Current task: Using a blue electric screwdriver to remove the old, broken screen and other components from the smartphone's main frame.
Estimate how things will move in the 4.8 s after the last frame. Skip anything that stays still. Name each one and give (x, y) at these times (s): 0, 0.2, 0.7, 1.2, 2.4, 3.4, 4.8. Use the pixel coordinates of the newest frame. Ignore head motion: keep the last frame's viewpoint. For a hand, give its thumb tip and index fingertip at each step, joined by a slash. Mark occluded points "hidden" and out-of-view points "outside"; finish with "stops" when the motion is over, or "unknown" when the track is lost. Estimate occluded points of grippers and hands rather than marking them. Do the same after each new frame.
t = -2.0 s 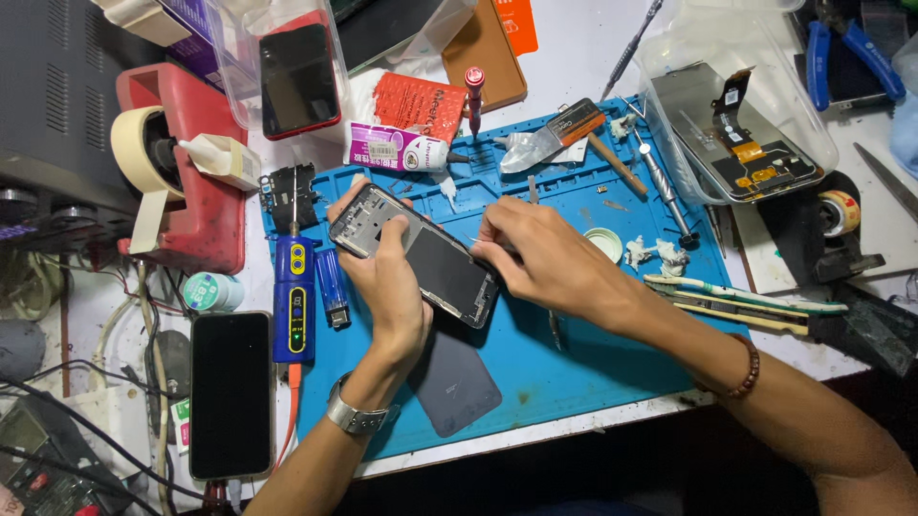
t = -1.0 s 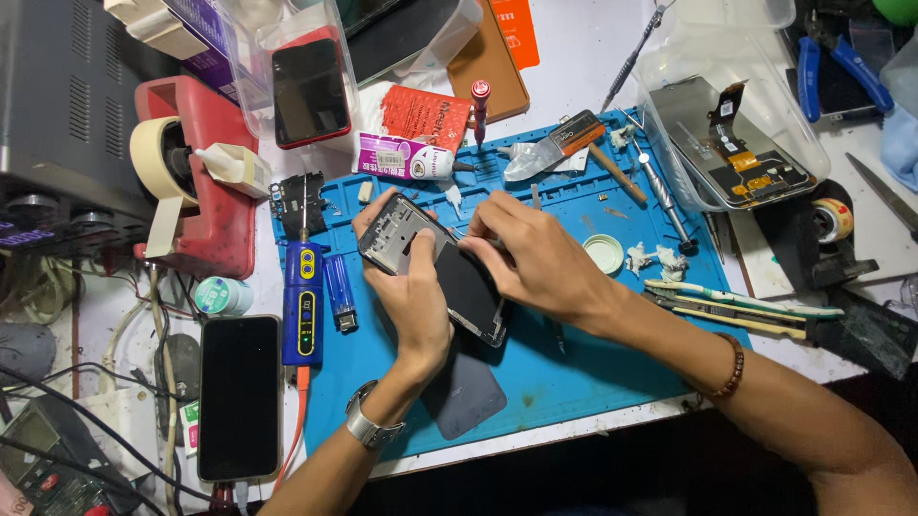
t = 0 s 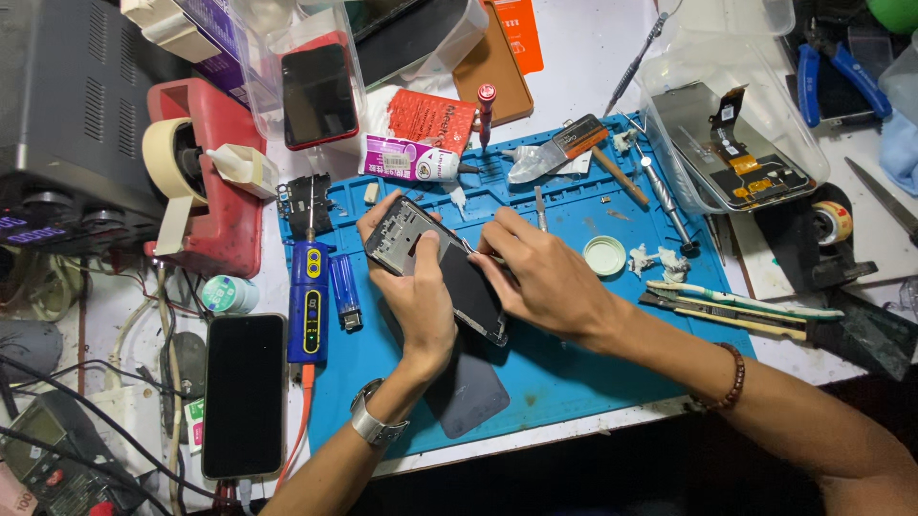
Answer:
smartphone main frame: (438, 271) (440, 272) (439, 266) (443, 272) (462, 283) (442, 269) (432, 268)
metal tweezers: (465, 245) (477, 257) hidden hidden (575, 219) stops
left hand: (428, 233)/(399, 196) (428, 233)/(399, 196) (424, 228)/(401, 191) (429, 228)/(403, 185) (462, 246)/(435, 202) (430, 226)/(401, 182) (412, 224)/(384, 185)
right hand: (481, 255)/(486, 263) (493, 262)/(496, 267) (526, 223)/(531, 226) (519, 217)/(512, 211) (486, 257)/(484, 254) (479, 255)/(466, 242) (482, 254)/(480, 259)

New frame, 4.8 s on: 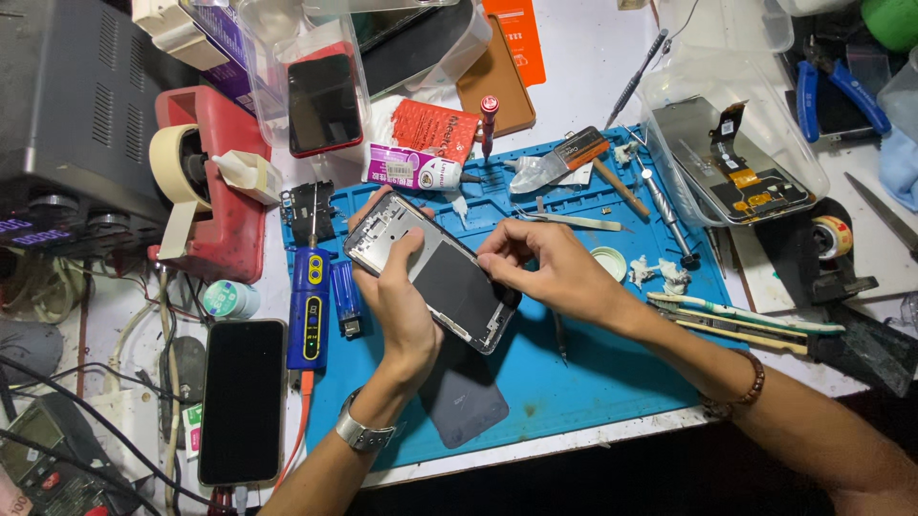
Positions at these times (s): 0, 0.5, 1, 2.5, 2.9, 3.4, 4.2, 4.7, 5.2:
smartphone main frame: (433, 272) (446, 276) (442, 278) (368, 376) (432, 258) (415, 269) (430, 279) stops
blue electric screwdriver with orange cable: (310, 308) (310, 308) (310, 308) (869, 424) (654, 312) (619, 247) (608, 249) stops
left hand: (414, 228)/(387, 189) (435, 236)/(407, 188) (433, 232)/(413, 186) (271, 302)/(377, 278) (402, 178)/(462, 171) (388, 181)/(455, 191) (425, 195)/(478, 193) stops
right hand: (483, 260)/(481, 264) (480, 252)/(470, 255) (494, 237)/(478, 233) (875, 379)/(781, 378) (628, 253)/(598, 297) (605, 254)/(593, 247) (587, 283)/(589, 217) (582, 285)/(577, 228) (584, 284)/(584, 225)

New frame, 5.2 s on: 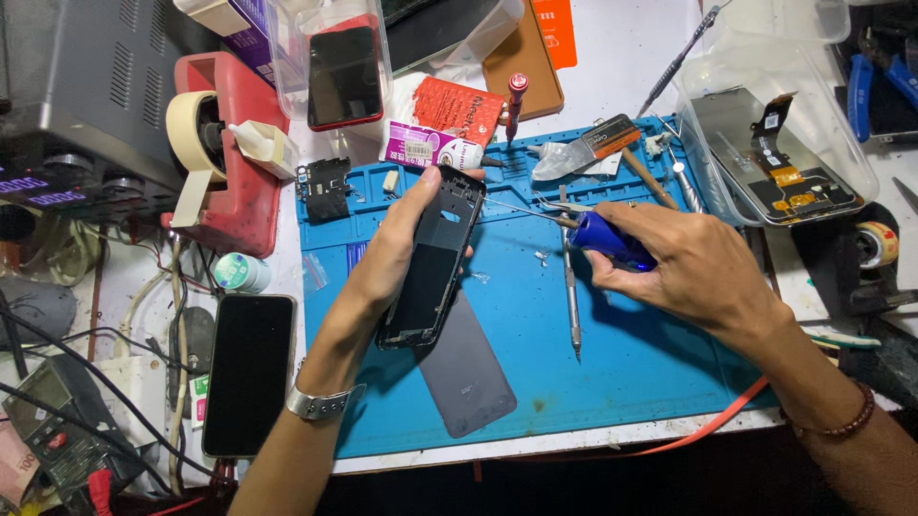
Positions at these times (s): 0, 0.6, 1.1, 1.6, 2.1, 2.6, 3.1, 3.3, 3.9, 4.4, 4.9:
smartphone main frame: (432, 258) (434, 260) (434, 259) (428, 255) (425, 255) (425, 255) (422, 249) (423, 248) (413, 242) (419, 249) (419, 247)
blue electric screwdriver with orange cable: (614, 242) (611, 246) (606, 257) (598, 261) (596, 262) (593, 271) (588, 283) (590, 275) stops
left hand: (434, 171)/(487, 173) (438, 173)/(491, 175) (429, 168)/(487, 173) (417, 165)/(479, 169) (410, 161)/(469, 194) (405, 159)/(465, 176) (398, 156)/(458, 188) (398, 154)/(459, 188) (377, 145)/(454, 181) (394, 154)/(459, 191) (393, 155)/(457, 192)
right hand: (589, 270)/(593, 210) (589, 268)/(588, 213) (583, 280)/(583, 226) (579, 284)/(577, 234) (576, 285)/(576, 243) (573, 294)/(571, 248) (572, 307)/(568, 259) (571, 303)/(569, 254) (573, 293)/(572, 247) (572, 291)/(571, 243) (572, 299)/(570, 253)

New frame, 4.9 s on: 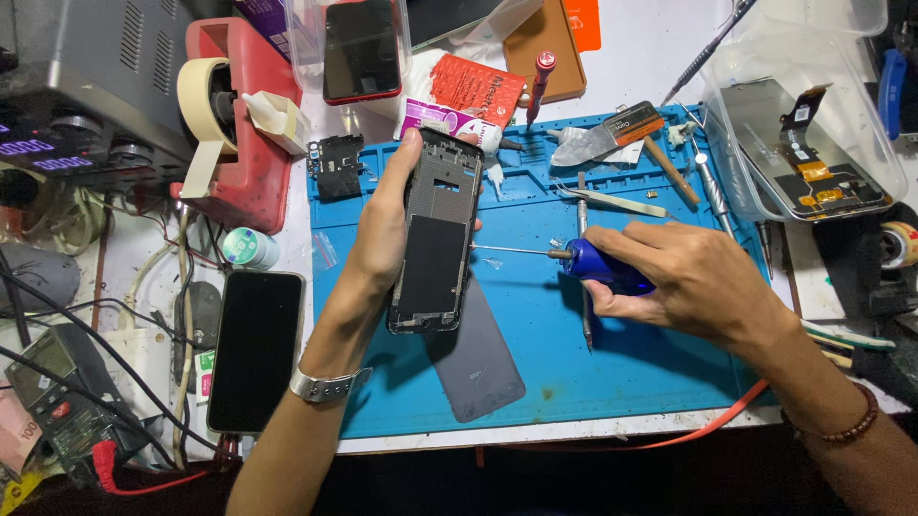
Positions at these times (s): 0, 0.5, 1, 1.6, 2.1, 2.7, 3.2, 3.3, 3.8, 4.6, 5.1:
smartphone main frame: (436, 231) (433, 230) (432, 230) (425, 223) (415, 219) (388, 204) (365, 193) (364, 193) (355, 192) (347, 186) (340, 190)
blue electric screwdriver with orange cable: (610, 267) (603, 279) (603, 284) (599, 289) (596, 294) (600, 289) (602, 280) (602, 279) (600, 279) (606, 266) (582, 287)
left hand: (414, 134)/(477, 175) (405, 133)/(473, 170) (401, 130)/(469, 169) (387, 125)/(462, 165) (364, 122)/(444, 150) (303, 122)/(385, 84) (254, 156)/(317, 79) (251, 163)/(288, 87) (237, 177)/(276, 92) (225, 175)/(280, 78) (219, 205)/(252, 97)
right hand: (588, 290)/(589, 244) (585, 308)/(582, 252) (584, 311)/(580, 257) (582, 313)/(576, 263) (580, 318)/(574, 268) (583, 320)/(578, 262) (582, 306)/(576, 259) (582, 305)/(577, 260) (580, 305)/(573, 255) (585, 293)/(582, 233) (564, 312)/(559, 258)

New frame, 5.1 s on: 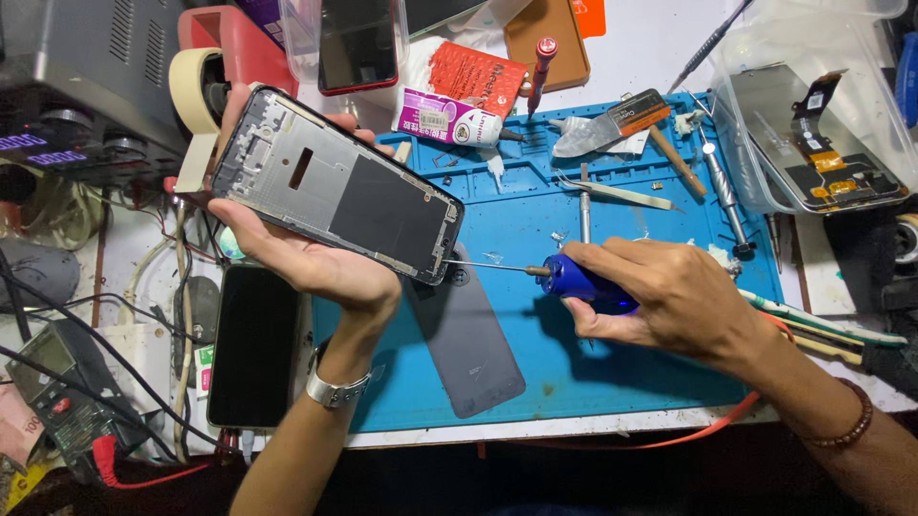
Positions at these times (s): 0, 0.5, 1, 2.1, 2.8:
left hand: (211, 204)/(246, 90) (218, 203)/(245, 92) (208, 214)/(233, 95) (202, 213)/(220, 99) (201, 214)/(220, 101)

